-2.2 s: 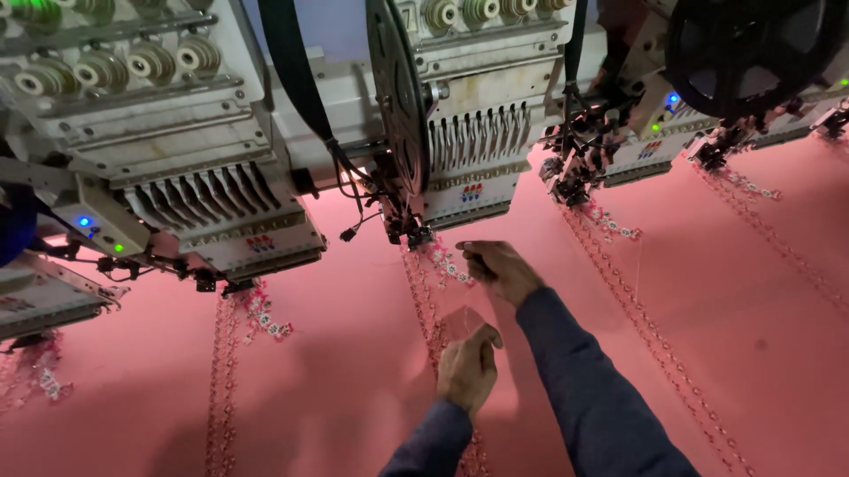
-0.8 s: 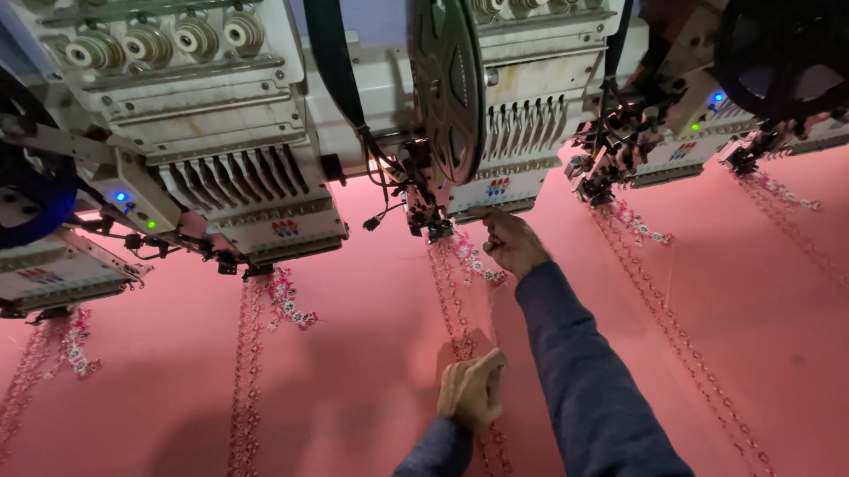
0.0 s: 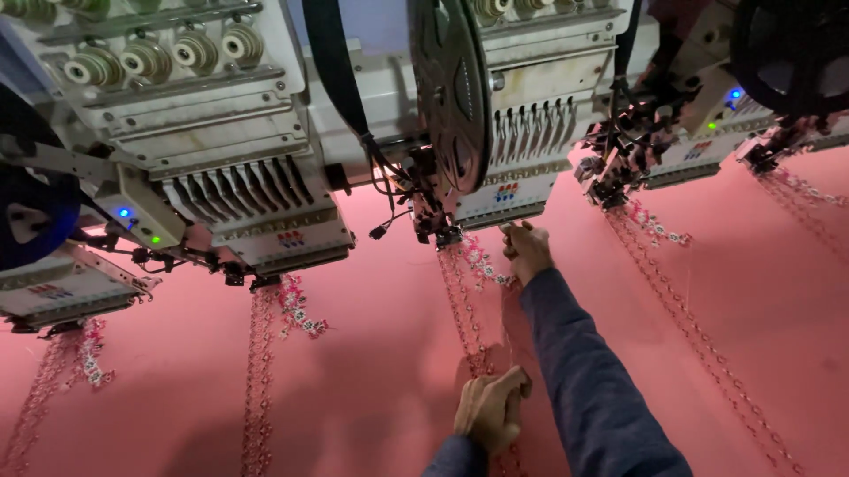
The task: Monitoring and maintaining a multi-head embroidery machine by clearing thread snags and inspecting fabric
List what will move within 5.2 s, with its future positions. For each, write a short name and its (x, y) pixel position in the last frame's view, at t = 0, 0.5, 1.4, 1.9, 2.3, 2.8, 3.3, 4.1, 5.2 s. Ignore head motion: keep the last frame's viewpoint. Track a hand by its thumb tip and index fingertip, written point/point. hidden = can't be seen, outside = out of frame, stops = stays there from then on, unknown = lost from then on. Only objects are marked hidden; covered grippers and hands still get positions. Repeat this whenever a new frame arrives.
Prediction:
thin pink thread: (505, 331) (512, 332) (541, 315) (516, 316) (523, 314) (531, 311) (539, 309) hidden hidden
left hand: (514, 397)/(523, 396) (513, 386)/(524, 389) (525, 363)/(540, 360) (530, 373)/(539, 369) (457, 360)/(458, 354) (460, 431)/(464, 428) (496, 403)/(503, 391) outside outside
right hand: (504, 229)/(526, 226) (518, 246)/(537, 242) (546, 229)/(526, 217) (525, 222)/(512, 205) (566, 281)/(552, 292) (485, 329)/(519, 339) (535, 316)/(530, 327) (545, 386)/(535, 389) outside

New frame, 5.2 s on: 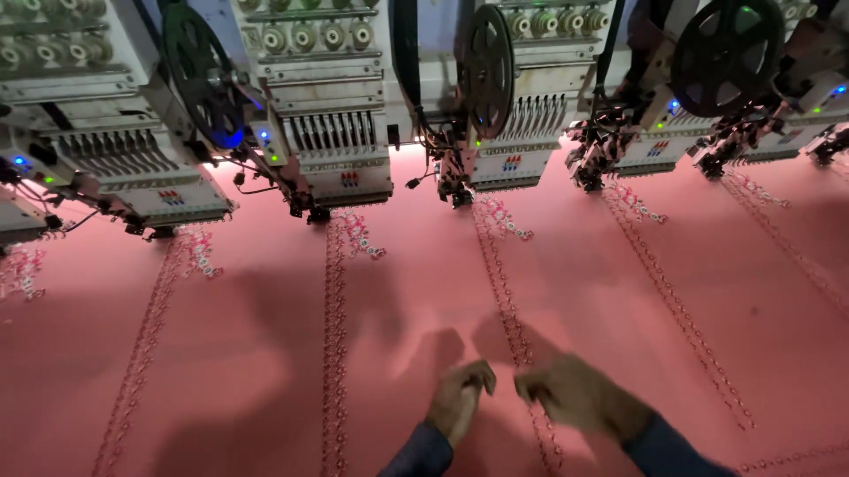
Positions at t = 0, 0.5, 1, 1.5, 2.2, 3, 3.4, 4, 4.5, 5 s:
thin pink thread: hidden (417, 394) (423, 388) (430, 381) hidden hidden hidden hidden hidden (359, 260)
left hand: (473, 406)/(491, 393) (371, 365)/(381, 364) (391, 409)/(405, 419) (344, 373)/(350, 370) (319, 299)/(335, 297) (337, 236)/(344, 238) (332, 233)/(340, 231) (327, 227)/(339, 226) (347, 231)/(358, 228) (350, 283)/(363, 275)
right hand: (554, 391)/(533, 404) (378, 437)/(371, 450) (409, 375)/(417, 398) (431, 357)/(422, 384) (371, 293)/(366, 298) (351, 218)/(355, 216) (342, 186)/(355, 187) (355, 207)/(349, 204) (333, 264)/(324, 264) (351, 209)/(347, 212)

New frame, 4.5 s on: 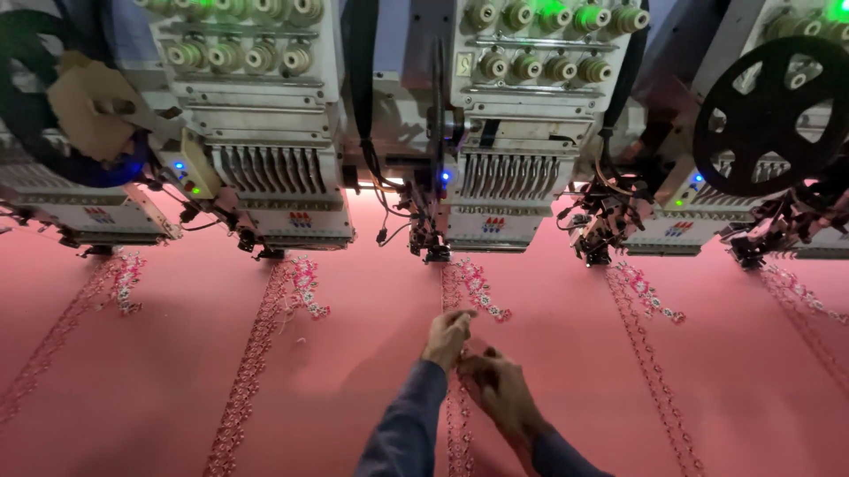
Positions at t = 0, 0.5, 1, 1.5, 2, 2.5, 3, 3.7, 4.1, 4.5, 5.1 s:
thin pink thread: hidden (492, 369) (487, 387) (479, 395) (469, 386) hidden hidden hidden hidden hidden hidden
left hand: (465, 317)/(478, 314) (484, 404)/(503, 395) (470, 399)/(482, 399) (476, 412)/(490, 414) (470, 422)/(477, 421) (431, 416)/(430, 410) outside outside unknown
right hand: (466, 376)/(456, 374) (481, 293)/(474, 296) (478, 264)/(482, 253) (475, 268)/(469, 261) (464, 245)/(470, 241) (421, 408)/(398, 405) outside unknown

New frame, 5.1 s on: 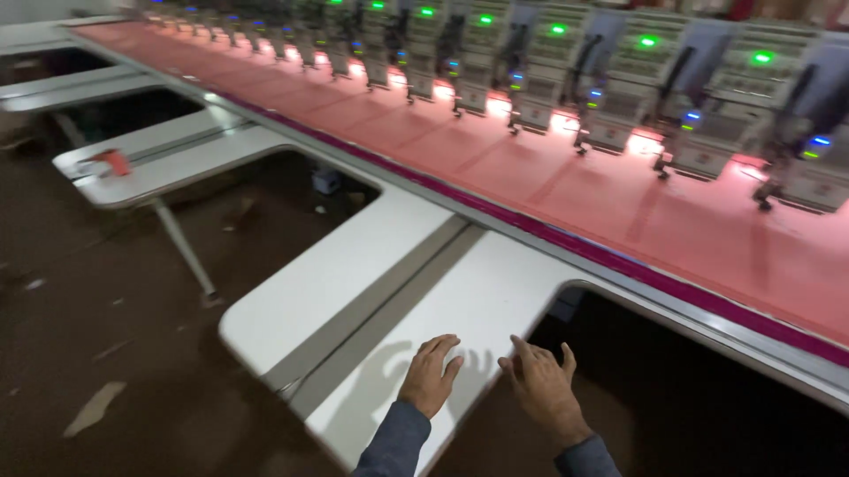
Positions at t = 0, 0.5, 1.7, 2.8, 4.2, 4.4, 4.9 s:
left hand: (458, 358)/(458, 340) (288, 456)/(287, 423) (148, 294)/(151, 281) (253, 192)/(259, 183) (411, 181)/(420, 174) (428, 177)/(437, 169) (433, 186)/(438, 170)
right hand: (502, 363)/(513, 339) (338, 436)/(347, 416) (201, 295)/(213, 285) (285, 201)/(297, 196) (429, 192)/(444, 192) (448, 186)/(460, 185) (456, 187)/(473, 177)

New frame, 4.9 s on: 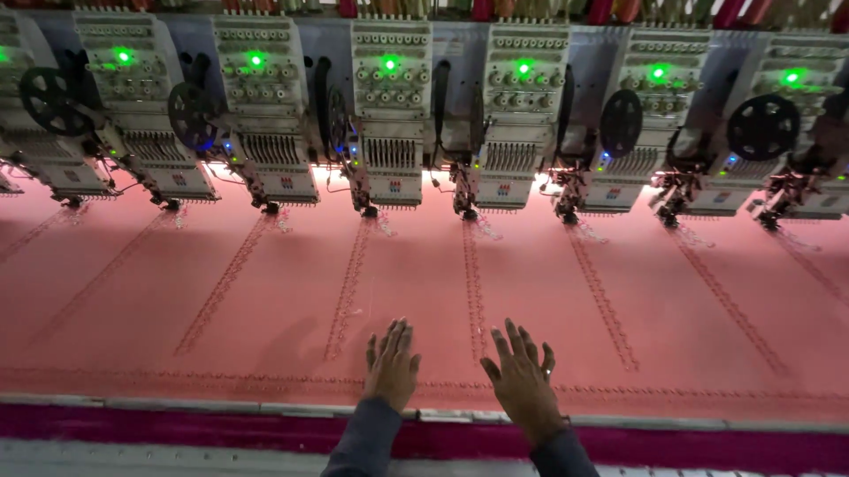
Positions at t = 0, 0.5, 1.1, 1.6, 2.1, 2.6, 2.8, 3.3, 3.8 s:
loose pale pink thread: hidden hidden (378, 368) (375, 351) (387, 347) (387, 341) (387, 341) (387, 341) hidden
left hand: (416, 354)/(410, 326) (376, 352)/(372, 344) (354, 344)/(356, 342) (368, 374)/(369, 372) (378, 373)/(372, 366) (393, 345)/(385, 351) (387, 343)/(375, 338) (383, 334)/(381, 334) (404, 347)/(397, 349)
right hand: (482, 363)/(494, 332) (419, 365)/(427, 346) (395, 339)/(396, 347) (383, 363)/(370, 365) (405, 346)/(397, 352) (427, 376)/(421, 377) (424, 381)/(418, 380) (424, 360)/(417, 361) (427, 352)/(418, 352)

